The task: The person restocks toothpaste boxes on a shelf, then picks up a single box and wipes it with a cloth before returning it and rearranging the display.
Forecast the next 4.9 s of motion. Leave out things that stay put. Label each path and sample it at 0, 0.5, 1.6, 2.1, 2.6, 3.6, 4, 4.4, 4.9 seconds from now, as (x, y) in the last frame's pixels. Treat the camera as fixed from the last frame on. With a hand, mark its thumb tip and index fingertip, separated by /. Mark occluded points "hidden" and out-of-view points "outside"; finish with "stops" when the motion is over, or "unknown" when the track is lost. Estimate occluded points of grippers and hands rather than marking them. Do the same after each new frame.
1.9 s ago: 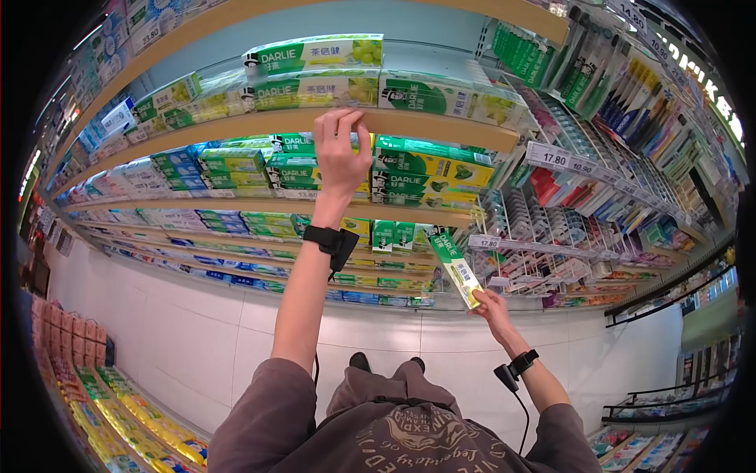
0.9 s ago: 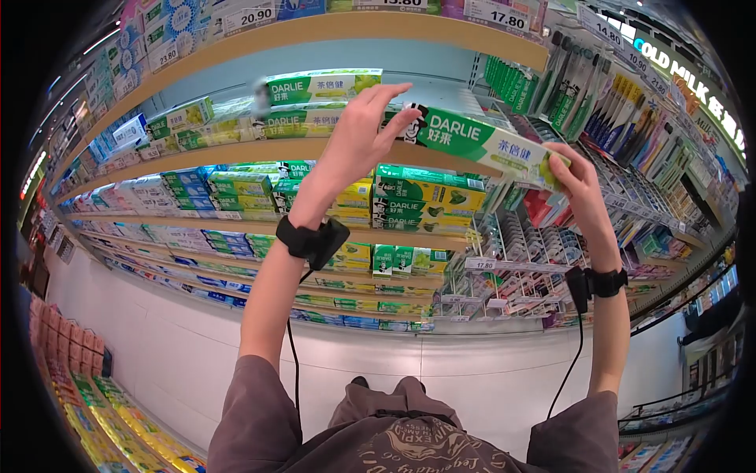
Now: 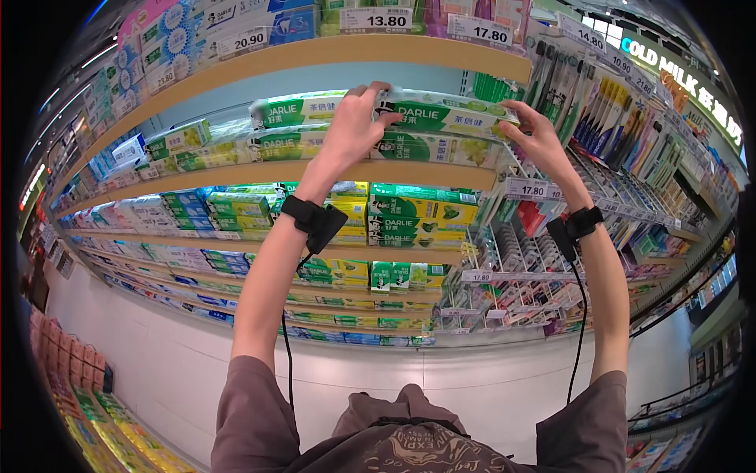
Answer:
green and white Darlie toothpaste box: (446, 116) (444, 103) (438, 123) (432, 121) stops
left hand: (400, 116)/(389, 87) (386, 99)/(392, 85) (434, 147)/(415, 118) (426, 152)/(414, 122) (357, 178)/(357, 162) stops
right hand: (500, 123)/(500, 104) (494, 117)/(500, 98) (487, 123)/(476, 127) (482, 129)/(483, 126) (474, 190)/(471, 172) (464, 186)/(469, 171) stops

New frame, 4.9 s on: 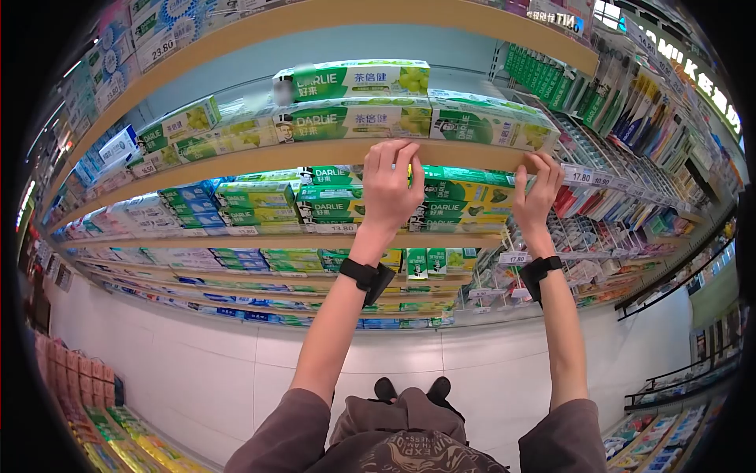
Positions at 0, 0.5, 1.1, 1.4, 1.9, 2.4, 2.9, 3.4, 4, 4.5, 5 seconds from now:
green and white Darlie toothpaste box: (455, 260) (455, 260) (455, 260) (455, 260) (455, 260) (459, 259) (486, 274) (490, 292) (545, 212) (534, 91) (503, 75)
left hand: (413, 156)/(416, 145) (413, 158)/(415, 146) (413, 156)/(416, 145) (412, 156)/(415, 144) (411, 155)/(415, 145) (411, 156)/(415, 144) (412, 157)/(416, 145) (414, 161)/(417, 145) (501, 207)/(496, 176) (487, 80)/(486, 58) (456, 68)/(463, 57)
right hand: (521, 168)/(529, 156) (520, 168)/(528, 156) (522, 173)/(531, 156) (510, 212)/(513, 202) (461, 260)/(459, 269) (459, 252)/(455, 262) (494, 285)/(486, 290) (522, 303)/(517, 310) (581, 210)/(573, 203) (575, 109)/(578, 85) (547, 96)/(547, 75)

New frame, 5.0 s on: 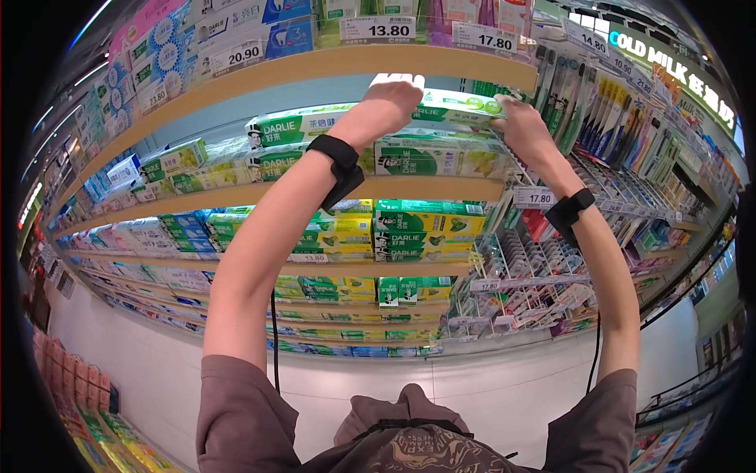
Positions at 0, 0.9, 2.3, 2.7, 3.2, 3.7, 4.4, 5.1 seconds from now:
green and white Darlie toothpaste box: (446, 106) (444, 127) (429, 123) stops
green and white Darlie toothpaste box: (408, 290) (408, 290) (408, 290) (408, 290) (408, 290) (408, 290) (411, 290) (450, 304)
left hand: (404, 105)/(410, 94) (432, 119)/(408, 124) (363, 199)/(360, 182) (325, 192)/(327, 181) (324, 190)/(326, 181) (326, 193)/(326, 182) stops
right hand: (496, 120)/(497, 99) (477, 125)/(476, 123) (476, 187)/(475, 179) (469, 195)/(472, 182) (466, 195)/(473, 181) (426, 287)/(428, 278) (413, 291)/(415, 296) (462, 316)/(461, 318)

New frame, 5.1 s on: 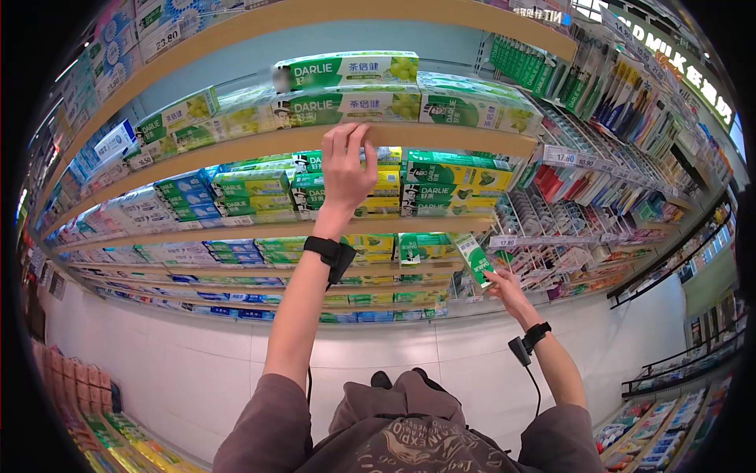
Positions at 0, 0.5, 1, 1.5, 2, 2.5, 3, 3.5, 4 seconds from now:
green and white Darlie toothpaste box: (475, 259) (485, 268) (485, 230) (494, 180) (503, 190) (462, 182) (502, 92) (488, 84) (484, 83)
left hand: (367, 141)/(368, 126) (423, 228)/(428, 206) (438, 225)/(437, 211) (441, 173)/(431, 151) (500, 209)/(487, 197) (480, 191)/(467, 172) (445, 79)/(437, 42) (445, 83)/(457, 62) (421, 67)/(422, 42)
right hand: (487, 271)/(484, 273) (524, 282)/(516, 279) (540, 224)/(528, 215) (557, 176)/(547, 157) (537, 122)/(527, 117) (492, 227)/(483, 201) (547, 113)/(541, 91) (524, 97)/(520, 78) (529, 100)/(533, 81)

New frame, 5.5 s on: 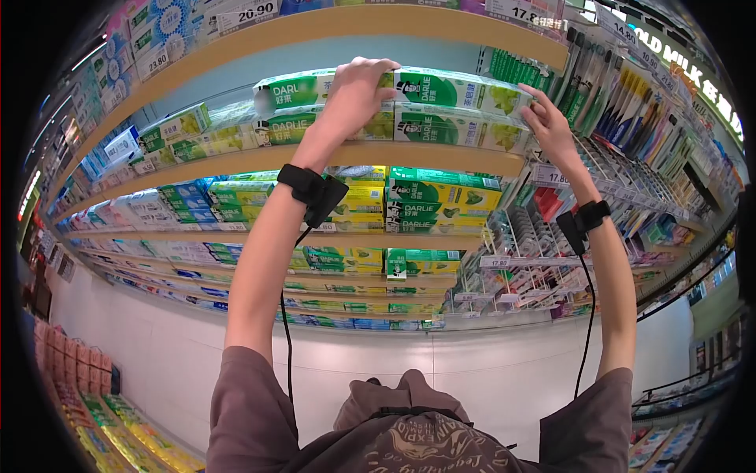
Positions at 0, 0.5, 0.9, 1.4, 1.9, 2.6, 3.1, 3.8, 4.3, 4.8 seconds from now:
green and white Darlie toothpaste box: (397, 264) (397, 264) (396, 265) (405, 275) (414, 302) (395, 106) (390, 100) (425, 95) (436, 94) (432, 101)
left hand: (393, 89)/(397, 63) (390, 205)/(396, 190) (380, 287)/(383, 271) (372, 298)/(370, 281) (384, 291)/(367, 274) (337, 112)/(312, 94) (341, 104)/(312, 78) (414, 124)/(363, 66) (378, 111)/(386, 75) (375, 104)/(364, 77)
right hand: (521, 111)/(519, 87) (454, 238)/(458, 230) (400, 264)/(406, 276) (406, 282)/(409, 290) (442, 318)/(440, 317) (474, 106)/(468, 92) (458, 98)/(461, 80) (427, 131)/(434, 86) (479, 94)/(505, 57) (476, 113)/(490, 88)

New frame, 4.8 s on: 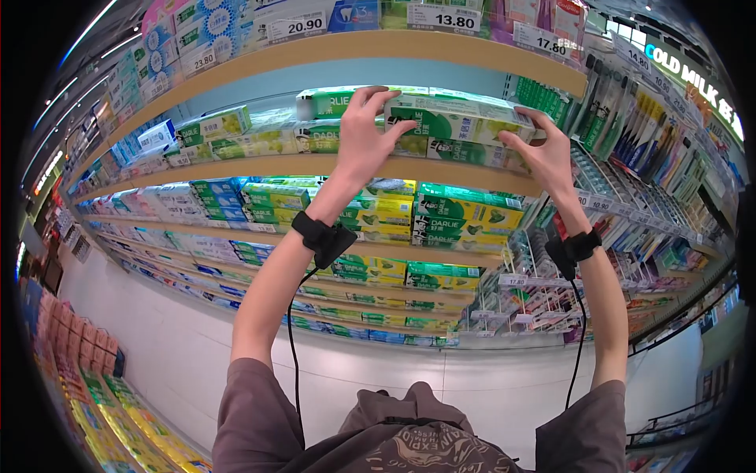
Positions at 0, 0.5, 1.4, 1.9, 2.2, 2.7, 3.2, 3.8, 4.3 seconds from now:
green and white Darlie toothpaste box: (463, 123) (480, 122) (494, 124) stops
left hand: (412, 122)/(403, 96) (411, 124)/(403, 104) (436, 129)/(429, 115) (423, 139)/(418, 122) (385, 175)/(385, 162) (362, 158)/(356, 137) (438, 147)/(426, 114) (380, 174)/(376, 156) (376, 169)/(376, 159)
right hand: (502, 136)/(515, 113) (529, 133)/(555, 115) (547, 135)/(542, 133) (548, 144)/(549, 133) (545, 168)/(560, 153) (549, 143)/(566, 125) (542, 137)/(543, 129) (522, 189)/(526, 174) (516, 189)/(523, 176)

